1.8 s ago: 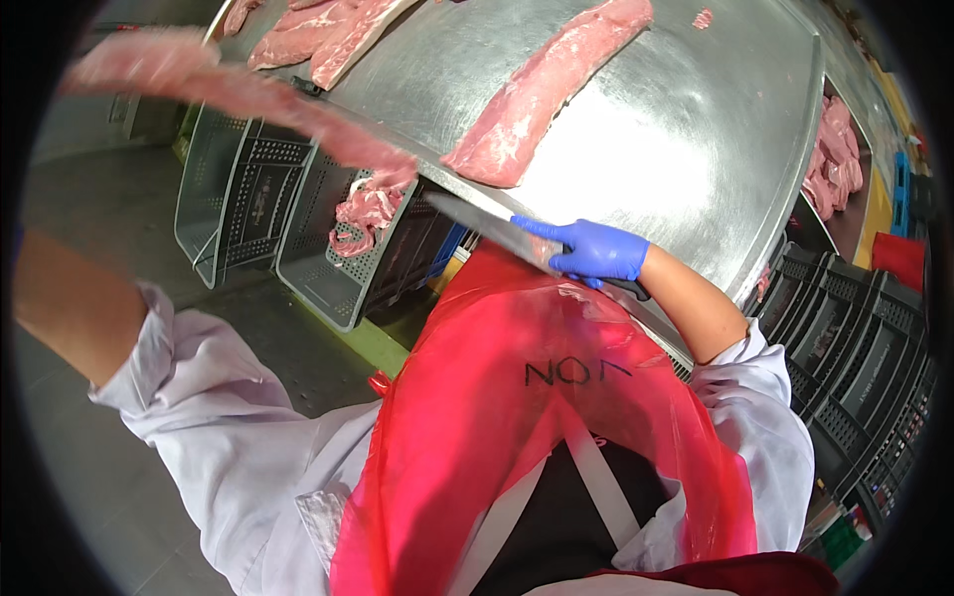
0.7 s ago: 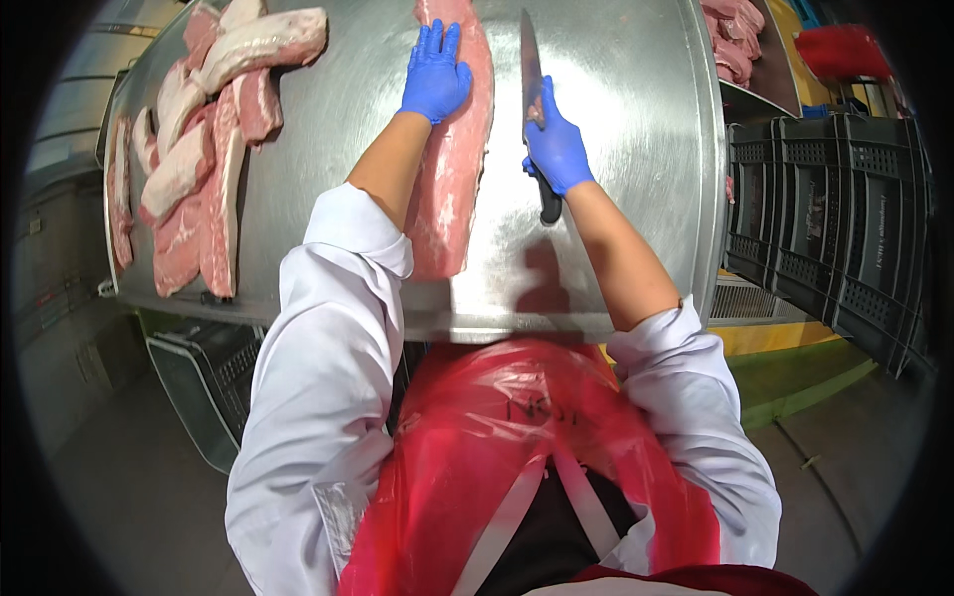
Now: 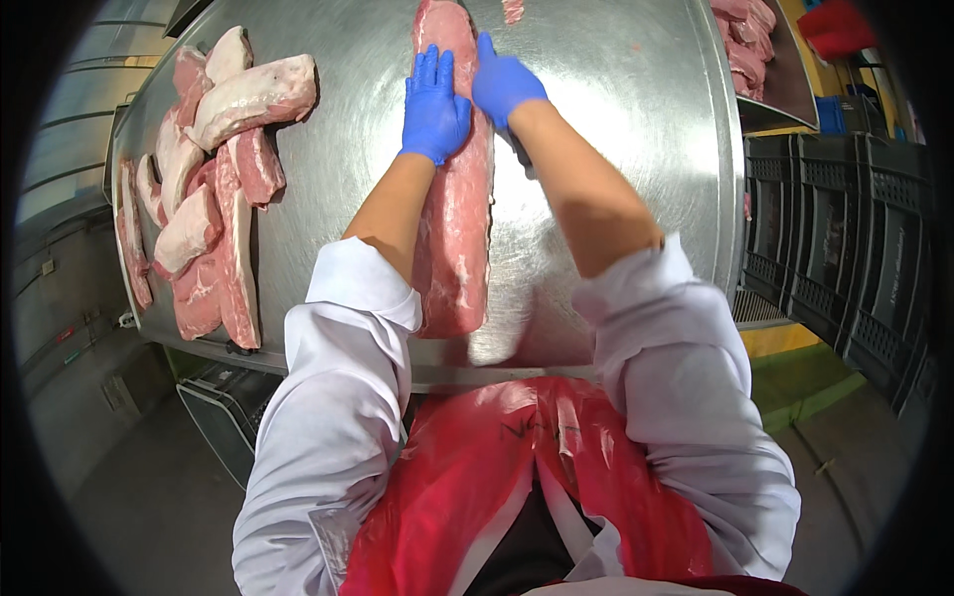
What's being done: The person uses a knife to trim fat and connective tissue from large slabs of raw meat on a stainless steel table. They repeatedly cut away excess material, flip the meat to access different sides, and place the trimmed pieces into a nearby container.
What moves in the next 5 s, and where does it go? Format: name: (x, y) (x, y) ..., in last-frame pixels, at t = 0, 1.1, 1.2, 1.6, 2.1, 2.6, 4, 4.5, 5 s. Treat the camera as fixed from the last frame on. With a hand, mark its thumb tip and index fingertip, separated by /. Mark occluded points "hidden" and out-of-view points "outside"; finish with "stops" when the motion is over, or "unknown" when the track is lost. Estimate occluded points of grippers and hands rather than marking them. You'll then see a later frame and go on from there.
black-handled butcher knife: (507, 119) (481, 107) (515, 133) (483, 105) (503, 146) (497, 106) (496, 141) (502, 176) (539, 260)
right hand: (484, 81)/(491, 36) (491, 143)/(497, 96) (518, 150)/(523, 91) (454, 37)/(461, 10) (475, 71)/(485, 30) (464, 43)/(470, 13) (484, 176)/(492, 119) (499, 153)/(505, 98) (542, 282)/(553, 230)

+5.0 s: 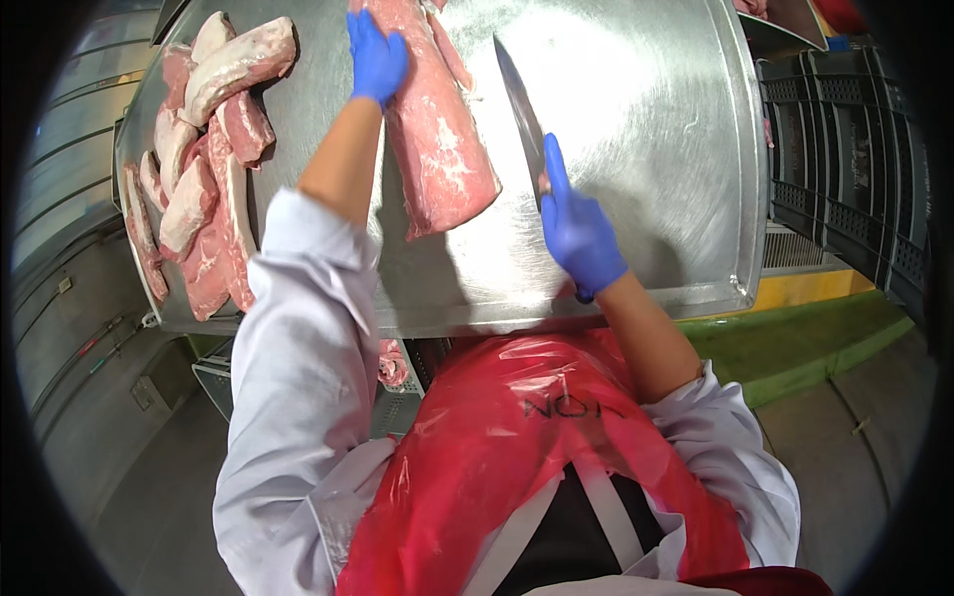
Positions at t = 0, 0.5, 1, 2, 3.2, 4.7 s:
black-handled butcher knife: (541, 171) (525, 231) (470, 196) (531, 189) (649, 279) (522, 253)
long pork loin: (428, 101) (438, 103) (408, 112) (356, 100) (316, 115) (299, 130)
small pink meat trimming: (435, 1) (435, 1) (435, 1) (435, 1) (452, 80) (507, 134)
left hand: (401, 39)/(379, 10) (435, 91)/(413, 57) (396, 102)/(369, 74) (353, 106)/(338, 75) (464, 98)/(455, 71) (388, 139)/(342, 113)
right hand: (548, 197)/(553, 138) (547, 276)/(538, 215) (488, 229)/(490, 171) (538, 212)/(541, 158) (639, 309)/(671, 257) (534, 276)/(535, 224)

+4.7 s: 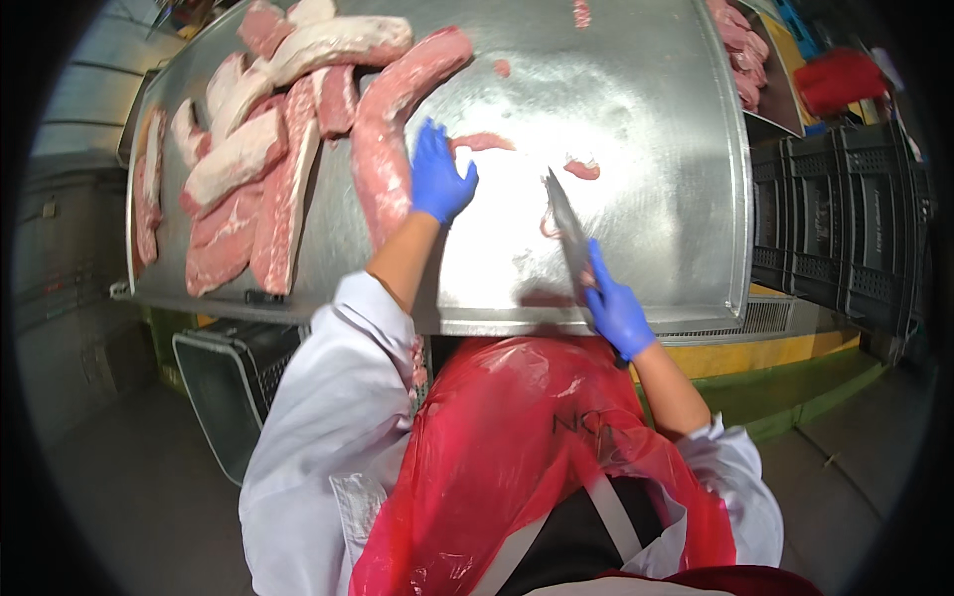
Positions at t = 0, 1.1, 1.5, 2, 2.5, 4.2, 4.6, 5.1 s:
black-handled butcher knife: (581, 265) (717, 298) (719, 251) (693, 269) (714, 325) (759, 267) (746, 259) (743, 251)
long pork loin: (379, 131) (363, 148) (363, 148) (376, 137) (502, 116) (612, 176) stops
meat trimming with thin tail: (484, 142) (607, 181) (349, 328) hidden hidden hidden hidden hidden
small pink meat trimming: (583, 170) (594, 195) hidden hidden hidden hidden hidden hidden
left hand: (467, 159)/(429, 127) (578, 224)/(582, 211) (369, 329)/(365, 328) (382, 167)/(336, 159) (509, 89)/(521, 82) (669, 176)/(666, 162) (683, 174)/(680, 168) (678, 201)/(674, 192)
right hand: (588, 286)/(595, 241) (714, 333)/(731, 296) (719, 277)/(730, 235) (699, 307)/(708, 262) (706, 351)/(729, 319) (752, 295)/(771, 264) (742, 283)/(754, 250) (737, 273)/(751, 240)

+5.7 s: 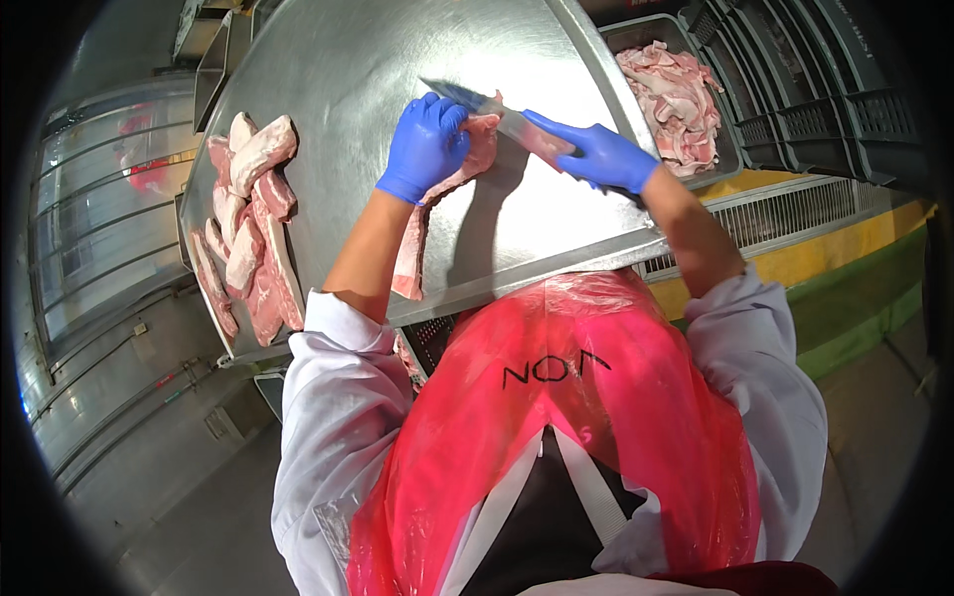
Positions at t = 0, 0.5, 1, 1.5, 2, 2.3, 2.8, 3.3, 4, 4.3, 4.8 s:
black-handled butcher knife: (534, 137) (559, 124) (540, 113) (629, 159) (664, 126) (633, 143) (513, 134) (491, 167) (502, 181) (485, 192) (449, 162)
long pork loin: (432, 182) (424, 178) (421, 175) (431, 163) (429, 161) (427, 161) (416, 169) (414, 165) (393, 175) (380, 185) (357, 199)
left hand: (460, 131)/(463, 122) (451, 107)/(457, 92) (448, 88)/(451, 77) (394, 171)/(379, 162) (553, 197)/(540, 163) (507, 182)/(487, 184) (468, 134)/(462, 126) (434, 95)/(438, 94) (501, 93)/(481, 89) (488, 97)/(470, 91) (487, 143)/(473, 130)
right hand: (567, 161)/(536, 113) (573, 130)/(526, 98) (559, 119)/(514, 92) (672, 176)/(626, 139) (673, 153)/(663, 95) (642, 180)/(638, 122) (521, 158)/(516, 103) (491, 172)/(484, 123) (497, 168)/(499, 166) (477, 203)/(480, 157) (444, 184)/(442, 163)

